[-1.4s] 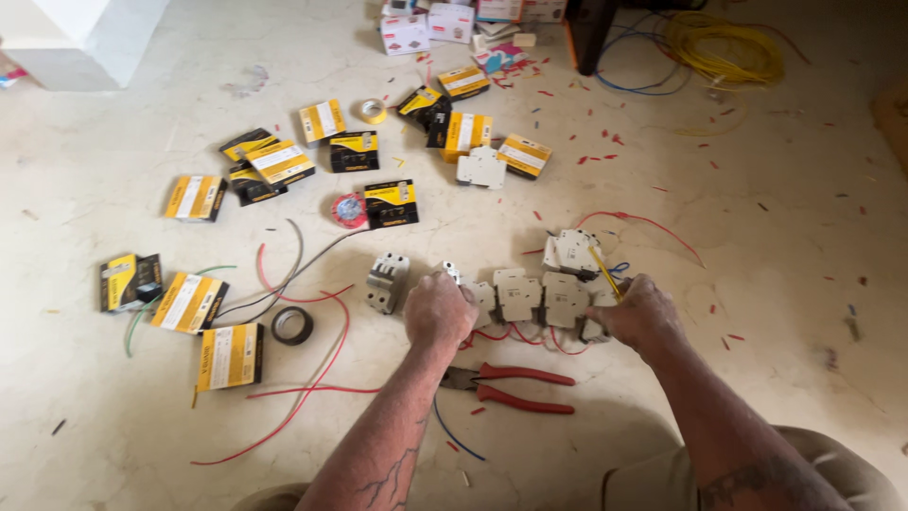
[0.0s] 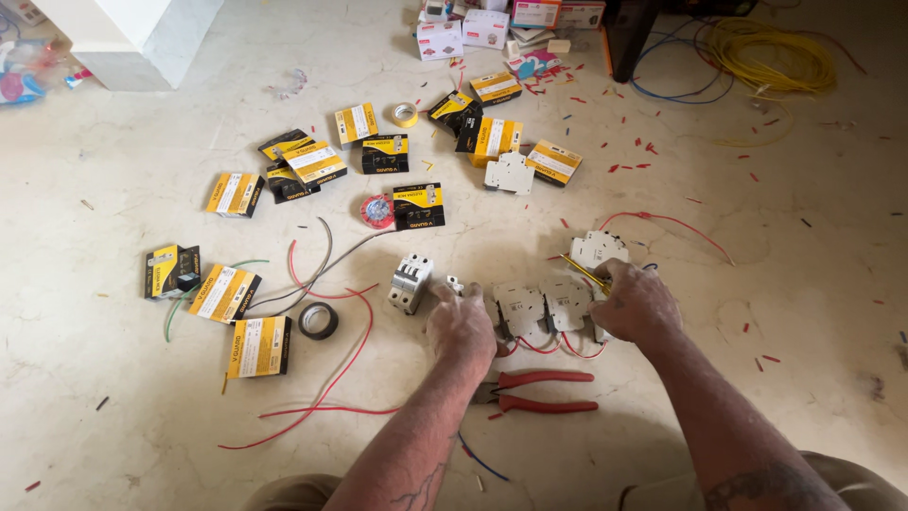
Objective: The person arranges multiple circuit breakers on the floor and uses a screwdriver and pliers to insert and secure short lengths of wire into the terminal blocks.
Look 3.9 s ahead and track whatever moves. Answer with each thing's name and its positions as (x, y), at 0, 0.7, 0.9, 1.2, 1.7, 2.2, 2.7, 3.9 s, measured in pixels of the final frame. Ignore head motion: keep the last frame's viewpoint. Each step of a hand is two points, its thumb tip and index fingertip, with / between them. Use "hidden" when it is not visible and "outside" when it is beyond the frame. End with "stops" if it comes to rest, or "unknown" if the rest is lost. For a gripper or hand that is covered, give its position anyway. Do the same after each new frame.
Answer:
yellow screwdriver: (587, 274) (584, 255) (579, 254) (580, 256) (504, 294) (512, 289) (528, 259) (510, 277)
row of white circuit breakers: (522, 307) (529, 301) (525, 303) (522, 305) (506, 301) (495, 292) (497, 292) (489, 303)
left hand: (474, 327)/(466, 284) (492, 315)/(465, 256) (481, 310)/(458, 250) (472, 314)/(462, 265) (479, 312)/(465, 288) (494, 322)/(463, 247) (488, 308)/(469, 267) (496, 283)/(464, 263)
right hand: (596, 309)/(602, 273) (573, 290)/(590, 263) (570, 293)/(587, 265) (563, 305)/(586, 267) (509, 336)/(530, 291) (496, 335)/(535, 296) (509, 293)/(537, 289) (500, 338)/(509, 303)

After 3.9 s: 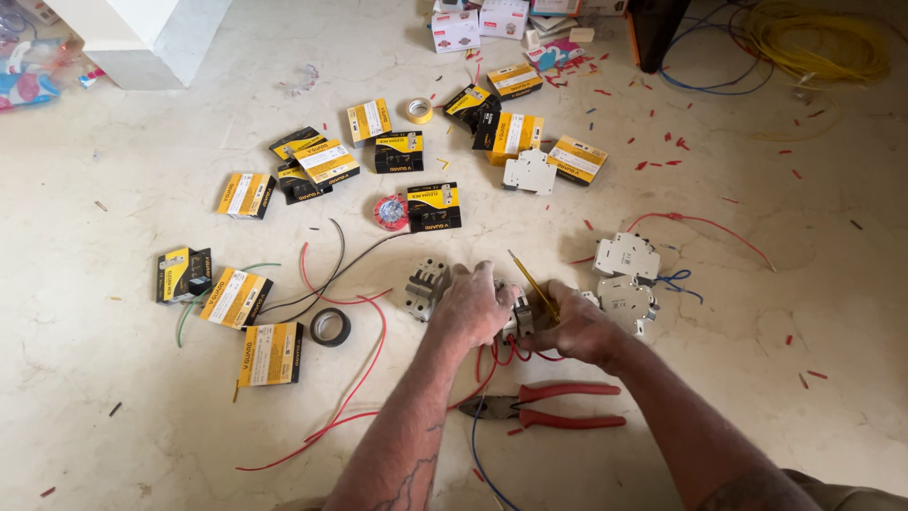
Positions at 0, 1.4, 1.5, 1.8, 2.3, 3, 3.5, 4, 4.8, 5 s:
yellow screwdriver: (533, 282) (528, 288) (521, 288) (521, 284) (528, 278) (567, 287) (539, 283) (540, 280) (586, 296) (563, 281)
left hand: (518, 289)/(485, 267) (506, 350)/(502, 286) (501, 335)/(498, 278) (500, 339)/(498, 271) (530, 330)/(513, 265) (506, 326)/(499, 267) (506, 348)/(514, 277) (547, 342)/(530, 279) (526, 330)/(512, 266) (532, 334)/(512, 266)
right hand: (523, 347)/(532, 309) (521, 357)/(523, 281) (519, 360)/(520, 282) (518, 358)/(526, 281) (520, 353)/(524, 286) (546, 322)/(575, 314) (535, 312)/(551, 324) (538, 308)/(544, 323) (564, 327)/(595, 342) (556, 312)/(567, 319)

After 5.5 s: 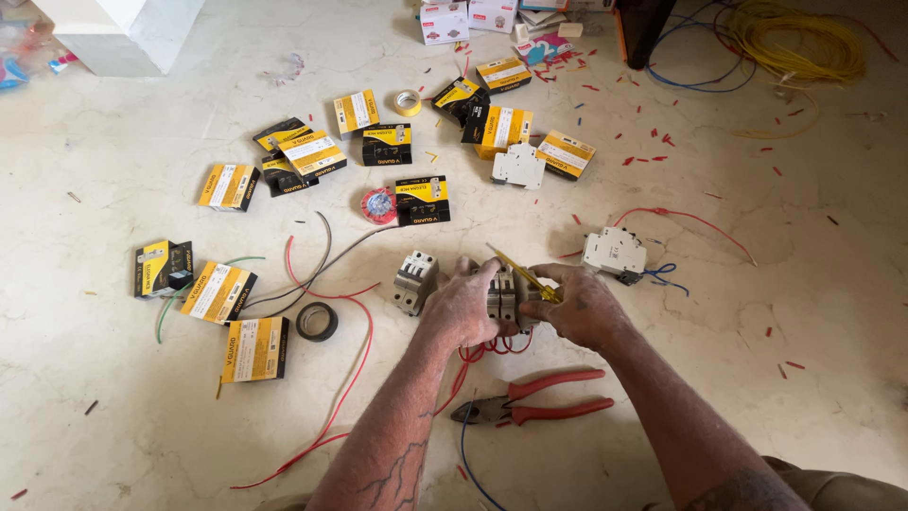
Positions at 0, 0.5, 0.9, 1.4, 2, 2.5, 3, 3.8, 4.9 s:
left hand: (492, 335)/(490, 260) (481, 333)/(499, 259) (515, 289)/(483, 253) (535, 305)/(494, 268) (516, 289)/(490, 263) (498, 330)/(490, 258) (490, 338)/(488, 260) (506, 330)/(490, 263) (523, 312)/(500, 256)
right hand: (522, 315)/(535, 274) (516, 320)/(526, 262) (515, 324)/(525, 267) (511, 323)/(515, 269) (494, 335)/(523, 300) (491, 332)/(524, 295) (491, 329)/(526, 295) (504, 319)/(519, 303) (517, 279)/(520, 304)

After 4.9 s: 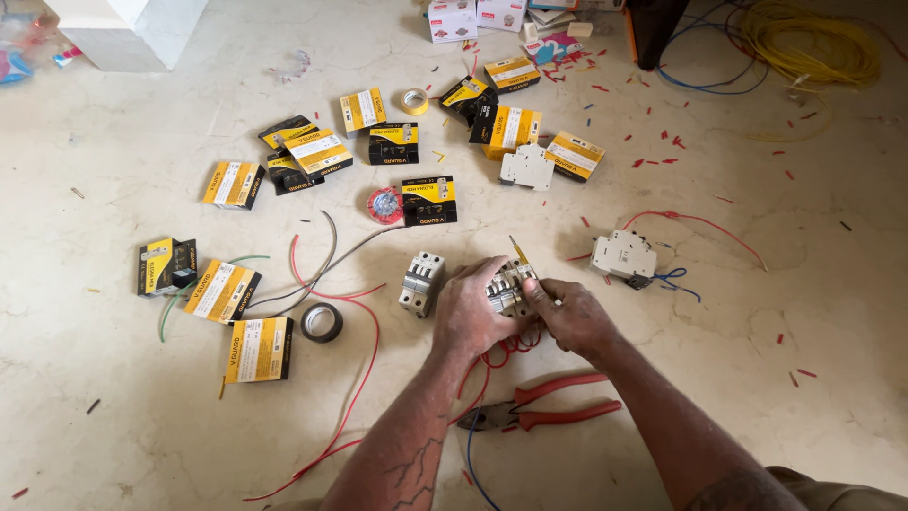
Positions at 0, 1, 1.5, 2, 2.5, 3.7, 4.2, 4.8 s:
yellow screwdriver: (528, 268) (541, 271) (540, 268) (537, 275) (537, 270) (559, 276) (582, 274) (545, 278)
looped red jumper wires: (515, 343) (515, 343) (515, 343) (515, 343) (515, 343) (515, 343) (552, 308) (550, 306)
left hand: (530, 317)/(508, 260) (496, 365)/(514, 247) (497, 359)/(527, 254) (469, 332)/(527, 256) (476, 331)/(514, 250) (497, 332)/(511, 256) stops
right hand: (525, 284)/(527, 308) (530, 298)/(533, 287) (533, 296)/(537, 285) (528, 303)/(534, 290) (524, 343)/(535, 282) (552, 284)/(553, 254) (555, 309)/(564, 310) (545, 313)/(557, 305)

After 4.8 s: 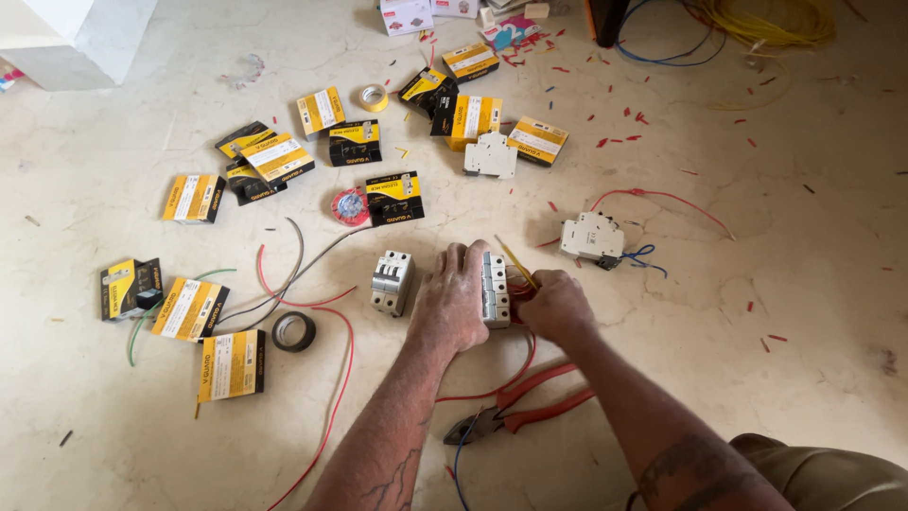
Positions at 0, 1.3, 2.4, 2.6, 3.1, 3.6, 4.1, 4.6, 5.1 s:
yellow screwdriver: (518, 265) (535, 247) (524, 253) (530, 251) (526, 259) (535, 249) (522, 246) (540, 258) (526, 269)
right hand: (520, 300)/(532, 292) (520, 268)/(529, 288) (535, 278)/(530, 265) (523, 278)/(530, 264) (526, 284)/(522, 267) (529, 276)/(531, 272) (524, 273)/(525, 264) (531, 285)/(529, 280) (522, 297)/(530, 285)

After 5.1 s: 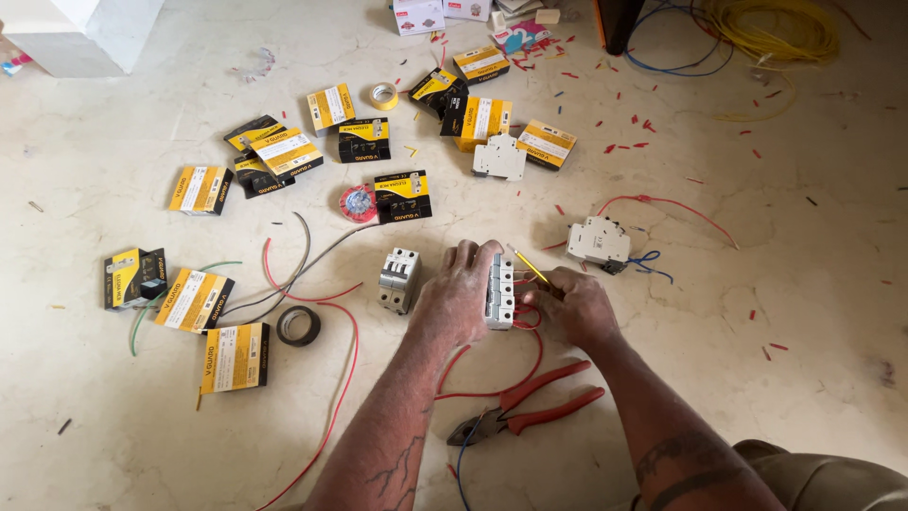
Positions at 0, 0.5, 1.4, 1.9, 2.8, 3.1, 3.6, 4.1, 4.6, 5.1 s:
yellow screwdriver: (533, 270) (538, 265) (544, 268) (537, 266) (524, 276) (526, 269) (546, 280) (529, 289) (521, 298) (518, 290)
right hand: (529, 298)/(537, 287) (532, 298)/(538, 286) (523, 302)/(541, 300) (527, 322)/(535, 304) (519, 304)/(525, 296) (517, 301)/(530, 298) (526, 288)/(539, 315) (527, 343)/(547, 320) (522, 327)/(536, 319) (518, 329)/(527, 310)

